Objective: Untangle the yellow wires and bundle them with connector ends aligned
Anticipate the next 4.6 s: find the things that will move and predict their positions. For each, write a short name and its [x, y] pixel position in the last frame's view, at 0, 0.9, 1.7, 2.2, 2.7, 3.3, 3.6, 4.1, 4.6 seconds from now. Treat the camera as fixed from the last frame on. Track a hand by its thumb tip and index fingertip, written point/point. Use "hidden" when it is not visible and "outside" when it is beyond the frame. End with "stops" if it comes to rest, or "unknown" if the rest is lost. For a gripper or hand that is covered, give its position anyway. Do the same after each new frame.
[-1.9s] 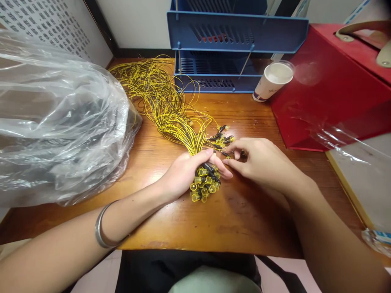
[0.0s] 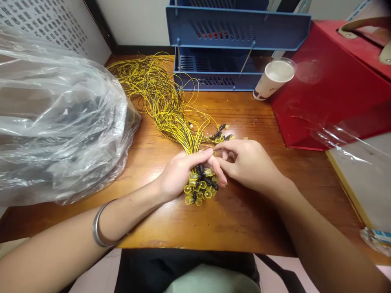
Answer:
yellow wire with black connector: [219, 153] [207, 163] hidden hidden hidden hidden hidden hidden hidden
yellow wire with black connector: hidden hidden [233, 146] [234, 139] [211, 162] hidden hidden hidden hidden
yellow wire with black connector: hidden hidden hidden [244, 154] [244, 154] [244, 154] [234, 148] [221, 148] [214, 162]
left hand: [213, 150]/[222, 179] [216, 141]/[231, 153] [213, 149]/[224, 173] [215, 147]/[226, 166] [216, 140]/[229, 154] [215, 147]/[228, 161] [216, 148]/[226, 162] [217, 148]/[227, 165] [211, 142]/[226, 154]
right hand: [217, 159]/[214, 156] [210, 163]/[208, 173] [240, 151]/[235, 152] [238, 135]/[238, 138] [214, 161]/[207, 157] [237, 135]/[229, 140] [235, 144]/[231, 143] [223, 148]/[221, 147] [224, 144]/[222, 145]

